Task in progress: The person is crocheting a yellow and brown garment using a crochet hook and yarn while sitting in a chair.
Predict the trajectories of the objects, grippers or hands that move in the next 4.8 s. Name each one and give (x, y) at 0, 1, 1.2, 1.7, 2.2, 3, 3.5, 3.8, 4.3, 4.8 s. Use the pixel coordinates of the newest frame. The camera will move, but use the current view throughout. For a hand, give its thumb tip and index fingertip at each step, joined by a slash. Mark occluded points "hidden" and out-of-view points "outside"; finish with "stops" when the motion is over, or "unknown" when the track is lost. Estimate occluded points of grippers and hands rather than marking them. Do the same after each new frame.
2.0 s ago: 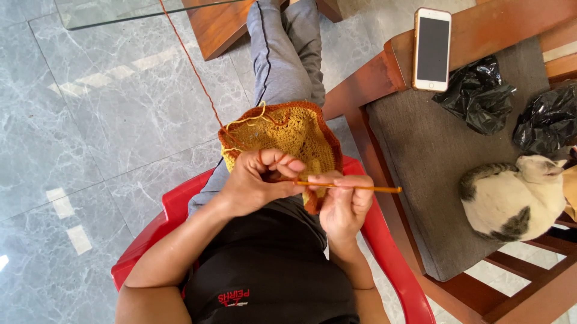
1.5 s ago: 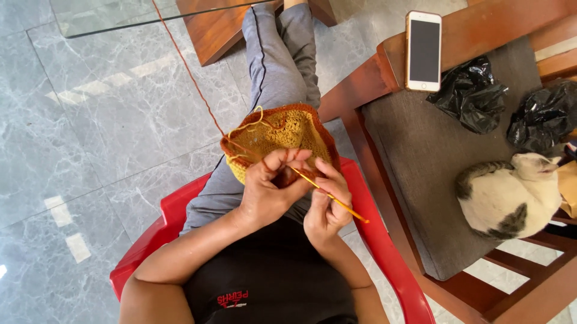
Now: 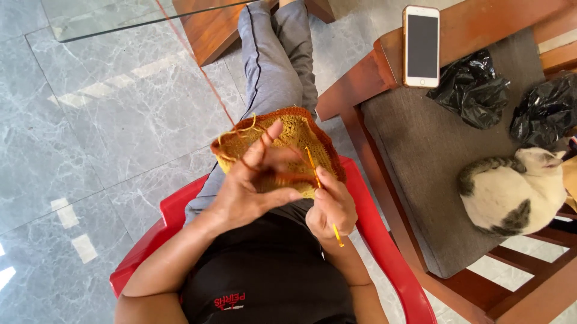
orange crochet hook: (325, 196) (334, 215) (315, 215) (325, 198) (325, 194) (345, 196) (341, 182) (339, 189) (317, 190) (341, 207)
left hand: (302, 200)/(277, 122) (293, 177)/(280, 138) (290, 169)/(273, 128) (291, 189)/(282, 129) (303, 193)/(294, 147) (289, 183)/(287, 155) (265, 151)/(258, 144) (286, 219)/(293, 147) (300, 192)/(292, 139) (290, 195)/(296, 150)
right hand: (317, 191)/(317, 192) (323, 199)/(323, 199) (302, 201)/(307, 204) (322, 191)/(320, 193) (318, 187)/(323, 189) (348, 194)/(344, 194) (342, 183)/(338, 183) (339, 187)/(338, 187) (315, 188)/(315, 192) (336, 205)/(334, 200)

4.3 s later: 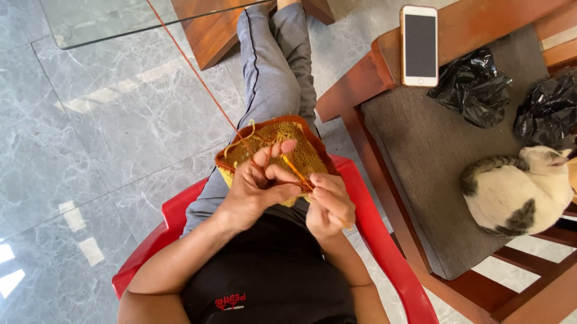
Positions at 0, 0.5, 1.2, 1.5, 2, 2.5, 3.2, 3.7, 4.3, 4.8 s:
orange crochet hook: (316, 192) (339, 209) (327, 194) (318, 182) (297, 168) (297, 158) (328, 175) (331, 179) (330, 209) (328, 205)
yellow and brown crochet piece: (278, 153) (272, 157) (268, 156) (266, 156) (268, 161) (270, 160) (271, 164) stops
left hand: (299, 193)/(291, 142) (288, 197)/(294, 152) (299, 185)/(296, 176) (292, 179)/(290, 175) (292, 176)/(290, 165) (272, 157)/(273, 152) (285, 193)/(288, 148) (285, 189)/(284, 154) (287, 183)/(285, 165) (285, 184)/(281, 158)
right hand: (313, 189)/(314, 194) (335, 206)/(332, 202) (315, 190)/(316, 188) (301, 188)/(313, 172) (297, 169)/(292, 162) (289, 181)/(303, 150) (323, 176)/(315, 168) (331, 176)/(323, 176) (320, 198)/(317, 197) (325, 199)/(321, 201)

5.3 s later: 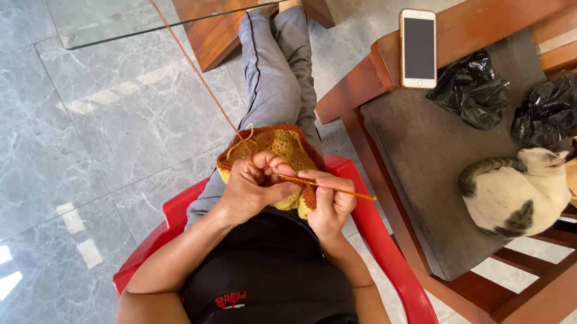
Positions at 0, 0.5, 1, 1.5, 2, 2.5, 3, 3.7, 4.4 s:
orange crochet hook: (327, 187) (341, 191) (315, 203) (348, 202) (317, 197) (341, 205) (343, 212) (339, 207) (351, 207)
yellow and brown crochet piece: (274, 162) (270, 167) (270, 161) (270, 165) (271, 163) (269, 166) (272, 171) stops
left hand: (298, 188)/(293, 174) (285, 201)/(280, 129) (309, 198)/(283, 135) (287, 189)/(284, 141) (306, 199)/(298, 138) (292, 198)/(298, 145) (286, 202)/(300, 162) (299, 198)/(298, 147) (298, 198)/(300, 153)
right hand: (326, 183)/(319, 184) (335, 190)/(329, 190) (310, 198)/(310, 205) (342, 192)/(339, 197) (313, 194)/(316, 196) (334, 196)/(331, 198) (338, 204)/(335, 205) (337, 202)/(334, 199) (353, 204)/(347, 203)

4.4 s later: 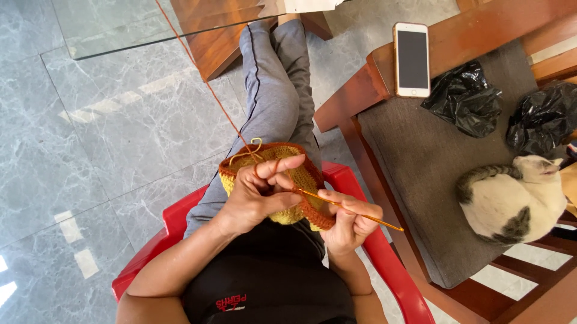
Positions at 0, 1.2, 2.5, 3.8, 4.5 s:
orange crochet hook: (350, 210) (347, 200) (336, 182) (334, 187) (327, 199)
yellow and brown crochet piece: (274, 178) (274, 178) (271, 178) (268, 142) (264, 146)
left hand: (298, 201)/(300, 158) (298, 200)/(300, 156) (297, 184)/(302, 182) (256, 170)/(246, 178) (258, 182)/(280, 163)
right hand: (351, 207)/(346, 206) (349, 197)/(347, 195) (320, 176)/(314, 173) (316, 178)/(315, 174) (312, 191)/(310, 187)

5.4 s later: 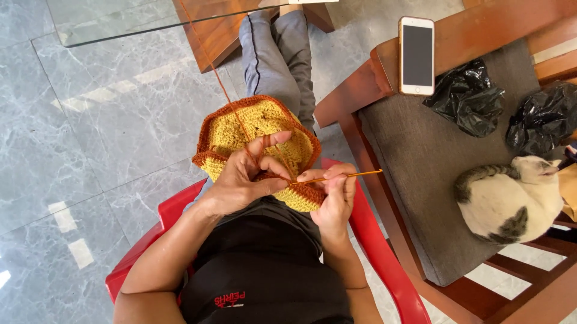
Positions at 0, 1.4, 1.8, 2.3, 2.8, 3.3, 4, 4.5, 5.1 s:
orange crochet hook: (334, 177) (327, 195) (320, 193) (333, 194) (340, 185) (317, 204) (339, 209) (325, 195) (339, 190)
left hand: (287, 187)/(287, 133) (300, 191)/(293, 144) (299, 193)/(295, 144) (299, 194)/(301, 154) (264, 180)/(253, 194) (307, 194)/(295, 140) (293, 198)/(300, 153) (302, 198)/(303, 159) (274, 208)/(276, 193)
right hand: (348, 177)/(333, 176) (320, 191)/(318, 186) (313, 191)/(311, 189) (327, 186)/(320, 186) (345, 185)/(334, 185) (308, 197)/(312, 193) (334, 204)/(330, 200) (319, 191)/(314, 189) (340, 189)/(330, 187)

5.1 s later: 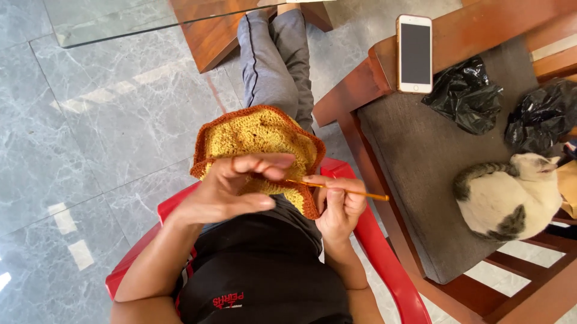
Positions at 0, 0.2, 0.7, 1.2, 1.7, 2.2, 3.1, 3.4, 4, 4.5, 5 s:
orange crochet hook: (338, 189) (330, 208) (331, 207) (319, 206) (324, 198) (333, 176) (310, 205) (339, 221) (340, 183) (331, 188) (306, 193)
left hand: (273, 207)/(275, 191) (285, 191)/(279, 187) (291, 201)/(302, 161) (291, 195)/(298, 152) (296, 193)/(291, 138) (285, 192)/(292, 154) (300, 194)/(296, 154) (286, 185)/(286, 164) (280, 187)/(288, 165) (297, 186)/(257, 122) (301, 190)/(265, 123)
right hand: (339, 188)/(329, 186) (322, 196)/(322, 193) (326, 206)/(329, 200) (314, 202)/(314, 201) (316, 186)/(314, 182) (346, 175)/(335, 173) (298, 199)/(302, 201) (339, 220)/(330, 215) (345, 185)/(333, 184) (333, 186)/(326, 185) (300, 188)/(300, 195)

